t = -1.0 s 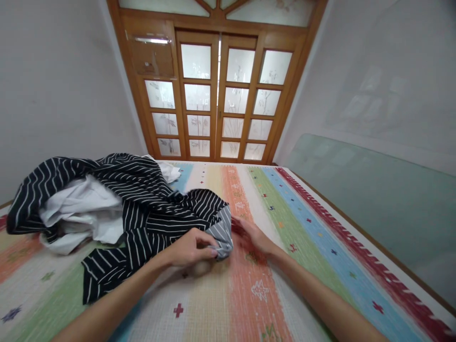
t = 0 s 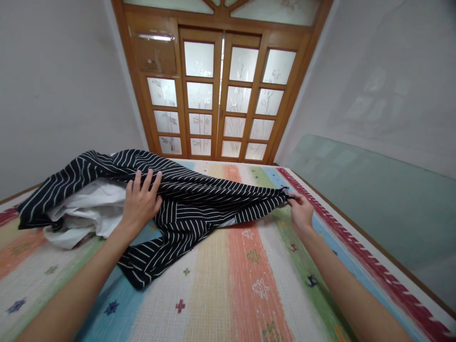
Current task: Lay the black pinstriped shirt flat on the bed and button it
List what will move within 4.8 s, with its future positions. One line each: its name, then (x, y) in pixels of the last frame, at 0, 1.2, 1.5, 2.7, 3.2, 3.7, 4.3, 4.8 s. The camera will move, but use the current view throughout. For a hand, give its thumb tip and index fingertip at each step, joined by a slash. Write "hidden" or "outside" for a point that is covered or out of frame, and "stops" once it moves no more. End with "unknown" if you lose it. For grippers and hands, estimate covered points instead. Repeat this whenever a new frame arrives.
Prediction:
black pinstriped shirt: (167, 195) (181, 217) (183, 213) (212, 236) (210, 237) (216, 234) (210, 242) (207, 243)
left hand: (160, 194)/(162, 174) (210, 242)/(211, 229) (203, 234)/(200, 221) (195, 213)/(199, 200) (202, 207)/(202, 197) (208, 193)/(201, 192) (201, 200)/(203, 193) (201, 198)/(201, 195)
right hand: (288, 197)/(289, 194) (244, 226)/(240, 226) (249, 224)/(243, 225) (232, 213)/(230, 212) (215, 215)/(212, 198) (240, 217)/(243, 206) (216, 201)/(224, 213) (221, 191)/(221, 194)

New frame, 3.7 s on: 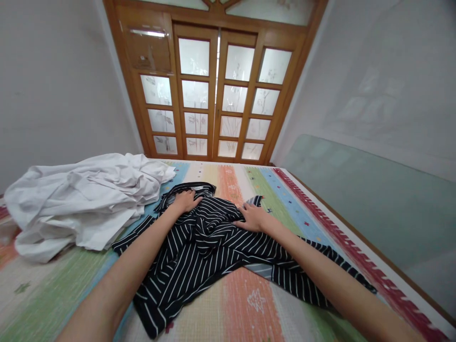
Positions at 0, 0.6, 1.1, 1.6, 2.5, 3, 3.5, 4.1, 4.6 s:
black pinstriped shirt: (210, 239) (204, 249) (201, 249) (207, 244) (206, 243) (210, 240) (213, 229) (218, 234) (212, 240)
left hand: (202, 196)/(195, 194) (195, 203)/(196, 196) (195, 201)/(195, 198) (196, 203)/(197, 194) (194, 204)/(195, 195) (195, 205)/(193, 194) (194, 199)/(197, 190) (206, 236)/(208, 238) (134, 228)/(138, 234)
right hand: (234, 222)/(238, 209) (209, 205)/(218, 218) (215, 194)/(216, 197) (237, 178)/(233, 182) (230, 195)/(229, 196) (237, 196)/(240, 190) (247, 186)/(251, 189) (256, 195)/(255, 190) unknown

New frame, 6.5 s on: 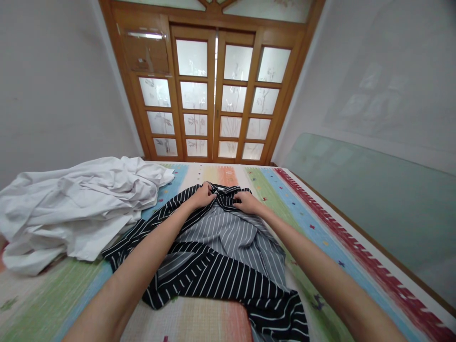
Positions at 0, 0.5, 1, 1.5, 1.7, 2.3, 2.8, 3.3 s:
left hand: (215, 196)/(214, 189) (223, 203)/(225, 196) (222, 202)/(223, 195) (220, 200)/(222, 195) (218, 199)/(221, 193) (215, 196)/(217, 191) (214, 194)/(217, 189) (213, 191)/(213, 188)
right hand: (234, 205)/(233, 205) (251, 203)/(249, 204) (255, 212)/(258, 213) (262, 194)/(262, 200) (256, 204)/(262, 201) (261, 233)/(266, 232) (315, 319)/(311, 297) (314, 262)/(320, 260)

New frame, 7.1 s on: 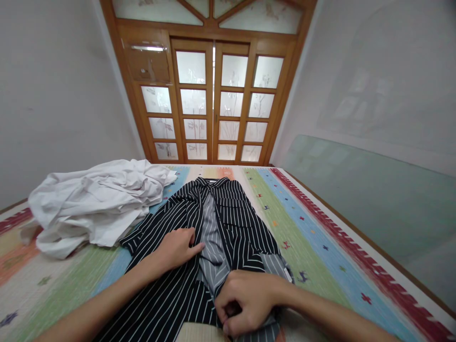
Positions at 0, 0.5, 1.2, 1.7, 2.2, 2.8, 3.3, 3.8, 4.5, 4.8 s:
black pinstriped shirt: (203, 247) (208, 246) (207, 246) (214, 222) (215, 221) (217, 223) (219, 223) (217, 229) (213, 234) (215, 238)
left hand: (201, 242)/(191, 246) (210, 210)/(207, 219) (182, 227)/(178, 215) (195, 202)/(195, 199) (158, 230)/(158, 232) (171, 232)/(179, 228) (146, 218)/(144, 210) (140, 250)/(140, 238) (120, 252)/(118, 242) (116, 266)/(115, 251)
right hand: (229, 335)/(229, 331) (220, 316)/(221, 329) (273, 272)/(270, 263) (271, 234)/(264, 222) (289, 256)/(281, 248) (296, 258)/(282, 255) (317, 236)/(311, 227) (334, 277)/(303, 250) (333, 294)/(303, 271) (329, 302)/(297, 265)

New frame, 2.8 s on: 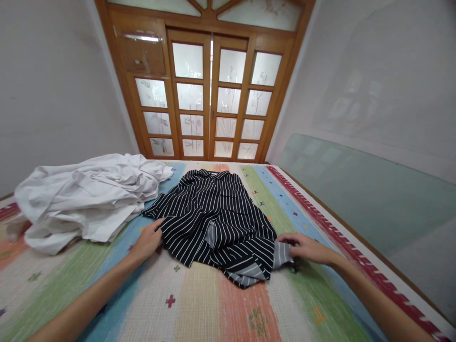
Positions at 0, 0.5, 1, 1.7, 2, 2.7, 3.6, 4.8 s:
black pinstriped shirt: (212, 219) (215, 218) (213, 224) (209, 229) (211, 233) (211, 239) (209, 244) (207, 249)
left hand: (166, 228)/(174, 224) (141, 213)/(138, 205) (135, 245)/(134, 233) (114, 247)/(112, 237) (110, 261)/(108, 246) (89, 282)/(100, 269) (128, 235)/(136, 224) (144, 311)/(172, 294)
right hand: (288, 251)/(275, 248) (308, 230)/(303, 222) (323, 268)/(295, 244) (322, 283)/(295, 263) (317, 291)/(289, 258) (318, 271)/(309, 261) (295, 260)/(301, 277) (223, 340)/(224, 332)

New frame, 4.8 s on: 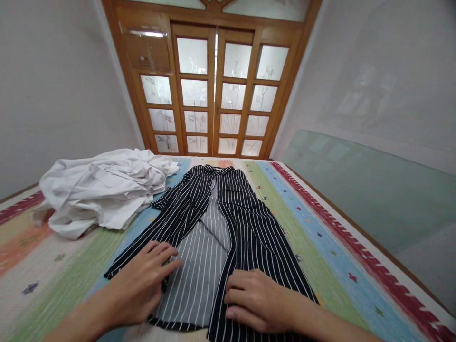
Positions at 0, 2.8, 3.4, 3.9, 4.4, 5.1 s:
black pinstriped shirt: (214, 237) (210, 229) (213, 228) (213, 229) (215, 231) (219, 234)
left hand: (158, 288)/(182, 276) (241, 311)/(222, 307) (227, 224)/(225, 208) (232, 235)/(223, 213) (233, 239)/(227, 217) (179, 193)/(172, 188)
right hand: (229, 316)/(229, 310) (217, 191)/(216, 188) (224, 186)/(221, 185) (219, 192)/(219, 187) (223, 195)/(222, 188) (231, 198)/(230, 191)

